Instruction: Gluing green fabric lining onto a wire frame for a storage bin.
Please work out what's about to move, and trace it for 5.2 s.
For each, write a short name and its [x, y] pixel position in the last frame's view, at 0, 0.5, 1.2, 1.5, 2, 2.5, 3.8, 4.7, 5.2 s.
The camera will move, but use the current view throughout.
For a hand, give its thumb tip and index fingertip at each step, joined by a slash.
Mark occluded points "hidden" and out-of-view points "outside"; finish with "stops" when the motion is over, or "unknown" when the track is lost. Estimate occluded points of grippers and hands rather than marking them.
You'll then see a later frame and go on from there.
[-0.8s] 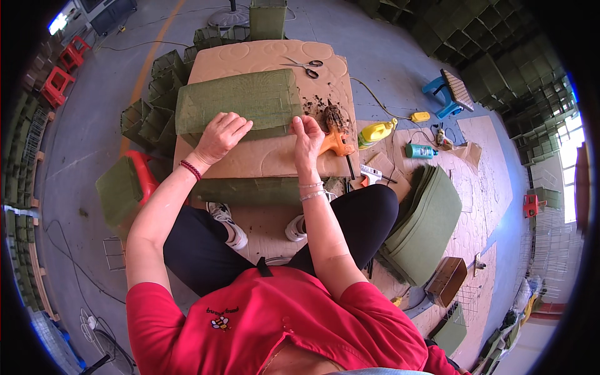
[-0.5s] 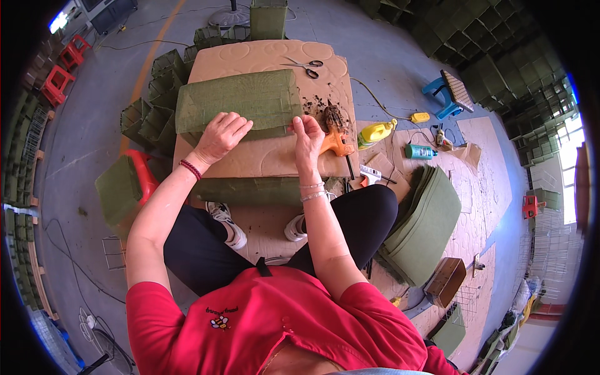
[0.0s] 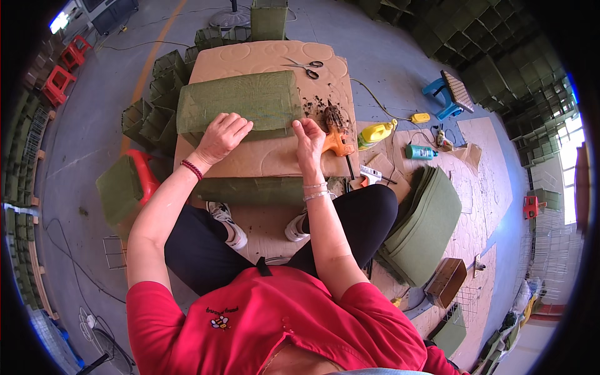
right hand: [294, 121]/[295, 124] [294, 122]/[295, 126] [293, 117]/[294, 120] [293, 116]/[293, 119] [295, 116]/[296, 120] [284, 91]/[294, 71] [261, 129]/[289, 84] [263, 133]/[289, 86] [262, 131]/[283, 89]

